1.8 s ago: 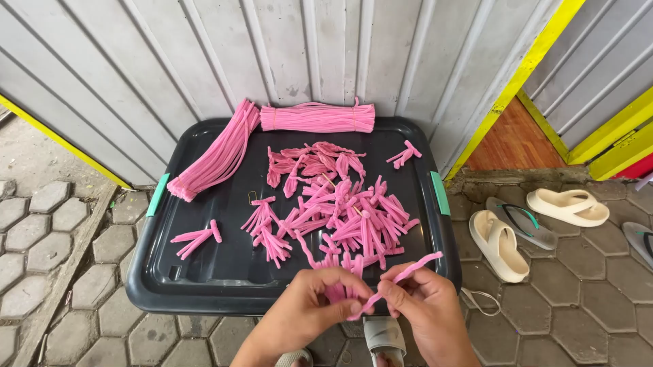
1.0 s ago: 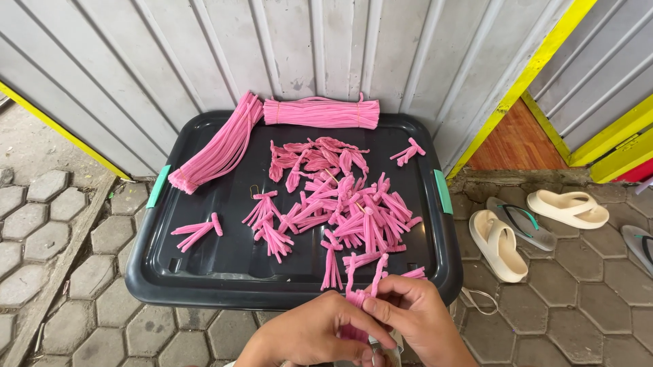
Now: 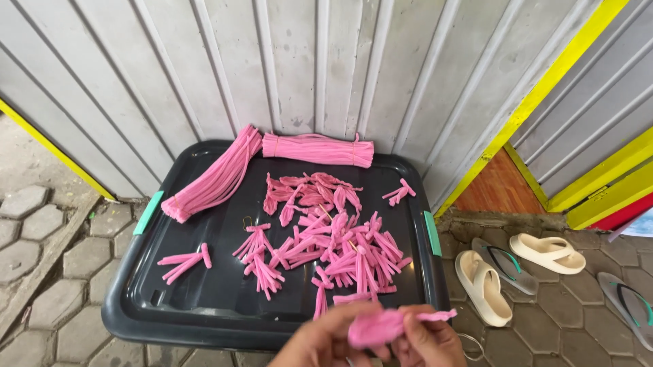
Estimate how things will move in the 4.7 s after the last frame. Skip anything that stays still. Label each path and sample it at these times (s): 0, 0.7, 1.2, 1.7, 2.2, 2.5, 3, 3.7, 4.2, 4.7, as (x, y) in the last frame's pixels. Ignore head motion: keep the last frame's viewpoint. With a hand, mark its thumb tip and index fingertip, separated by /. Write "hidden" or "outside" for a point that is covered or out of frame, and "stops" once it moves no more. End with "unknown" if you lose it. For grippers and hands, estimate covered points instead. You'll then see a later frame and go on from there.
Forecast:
pink pipe-cleaner petal with twisted stem: (388, 325) (355, 326) (349, 321) (335, 316) (328, 304) (336, 313) (348, 320) (339, 313) (337, 309) (340, 304)
left hand: outside/(386, 309) (371, 332)/(374, 317) (380, 338)/(382, 337) (353, 325)/(356, 321) (342, 300)/(344, 303) (353, 314)/(356, 316) (359, 313)/(363, 331) (360, 326)/(347, 308) (356, 316)/(345, 313) (345, 289)/(346, 315)
right hand: (408, 322)/(403, 315) (372, 337)/(368, 326) (377, 340)/(374, 336) (367, 349)/(363, 335) (376, 330)/(375, 333) (358, 337)/(354, 333) (360, 336)/(344, 339) (358, 333)/(361, 337) (347, 329)/(351, 325) (341, 321)/(355, 346)

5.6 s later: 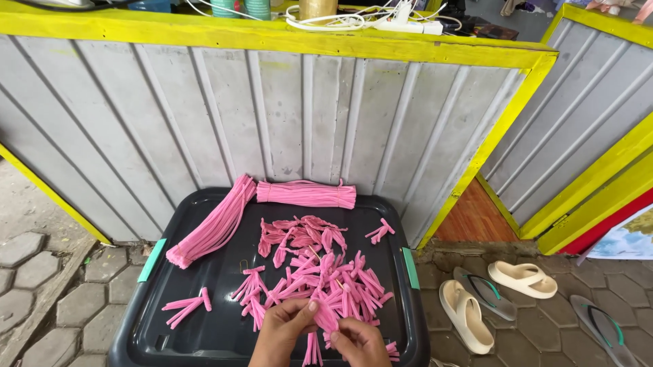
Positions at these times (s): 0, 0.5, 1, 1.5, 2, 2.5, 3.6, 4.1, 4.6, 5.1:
pink pipe-cleaner petal with twisted stem: (325, 317) (326, 319) (322, 323) (325, 316) (332, 312) (332, 330) hidden hidden hidden hidden
bunch of short pink pipe cleaners with twisted tie: (312, 347) (312, 347) (312, 347) (312, 347) (312, 347) (312, 347) (312, 347) (310, 342) (316, 327) (322, 310)
left hand: (316, 302)/(323, 306) (319, 306)/(323, 308) (315, 305)/(318, 319) (313, 299)/(313, 308) (319, 306)/(327, 303) (333, 316)/(334, 329) (304, 314)/(304, 318) (303, 303)/(308, 298) (313, 297)/(304, 279) (323, 310)/(324, 308)
right hand: (330, 332)/(330, 341) (328, 330)/(329, 340) (325, 338)/(328, 349) (336, 329)/(325, 322) (345, 333)/(343, 320) (346, 327)/(341, 316) (319, 351)/(321, 357) (301, 362)/(296, 341) (342, 317)/(336, 313) (333, 331)/(329, 326)

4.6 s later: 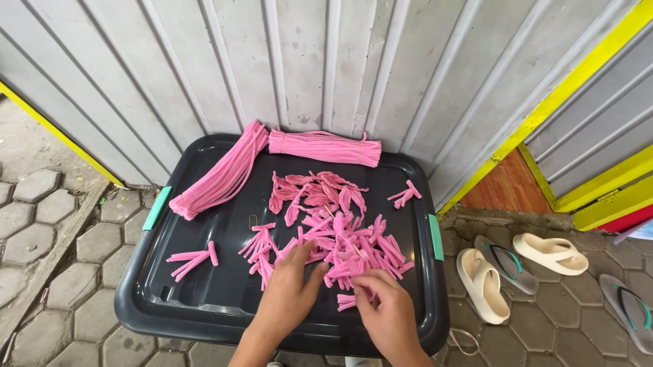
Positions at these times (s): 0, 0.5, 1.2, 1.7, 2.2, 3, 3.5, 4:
bunch of short pink pipe cleaners with twisted tie: (329, 295) (338, 276) (350, 285) (349, 291) (341, 309) (340, 292) (346, 286) (355, 298)
left hand: (326, 265)/(317, 243) (336, 279)/(337, 276) (342, 287)/(348, 269) (340, 289)/(342, 287) (314, 293)/(309, 300) (313, 283)/(312, 284) (318, 277)/(327, 271) (333, 277)/(334, 279)
right hand: (357, 287)/(350, 282) (347, 303)/(342, 297) (354, 294)/(352, 288) (357, 295)/(362, 303) (378, 327)/(373, 327) (372, 293)/(382, 299) (368, 289)/(370, 267) (345, 299)/(349, 295)

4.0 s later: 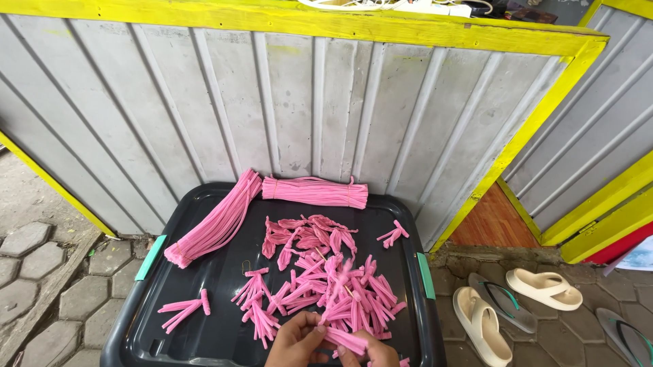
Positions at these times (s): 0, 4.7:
bunch of short pink pipe cleaners with twisted tie: (345, 339) (304, 294)
left hand: (326, 323)/(328, 325) (311, 305)/(316, 312)
right hand: (339, 346)/(343, 341) (379, 320)/(391, 338)

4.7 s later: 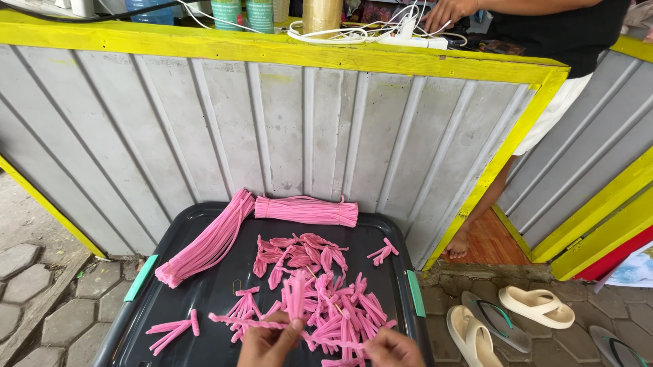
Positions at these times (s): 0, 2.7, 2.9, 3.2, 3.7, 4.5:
bunch of short pink pipe cleaners with twisted tie: (296, 311) (349, 330) (353, 327) (352, 329) (374, 332) (368, 308)
right hand: (370, 337)/(382, 354) (359, 332)/(355, 328) (354, 334)/(352, 332) (357, 338)/(350, 339) (377, 346)/(369, 351) (442, 320)/(433, 318)

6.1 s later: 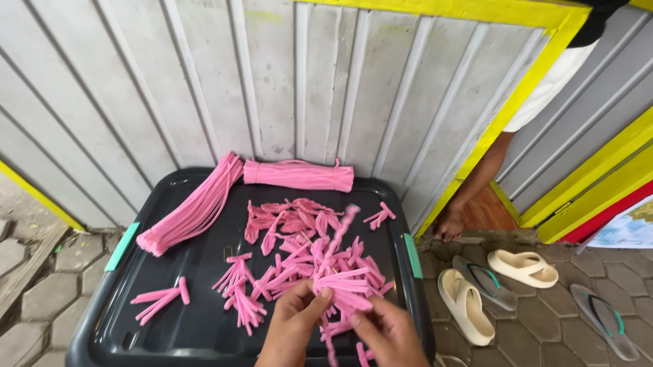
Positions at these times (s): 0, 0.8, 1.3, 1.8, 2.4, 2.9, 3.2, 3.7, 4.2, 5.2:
bunch of short pink pipe cleaners with twisted tie: (340, 288) (342, 289) (340, 287) (336, 284) (345, 289) (356, 291) (357, 291) (359, 299) (343, 306) (314, 268)
left hand: (330, 287)/(330, 295) (333, 290)/(332, 297) (328, 289)/(332, 287) (315, 280)/(319, 280) (332, 295)/(330, 304) (337, 301)/(334, 303) (340, 298)/(328, 317) (344, 310)/(345, 304) (352, 315)/(353, 325) (318, 276)/(321, 282)
right hand: (351, 315)/(342, 299) (361, 313)/(362, 317) (356, 313)/(358, 329) (348, 313)/(354, 329) (371, 298)/(369, 300) (378, 295)/(383, 306) (359, 304)/(354, 295) (357, 309)/(359, 317) (360, 314)/(359, 327) (351, 309)/(334, 317)

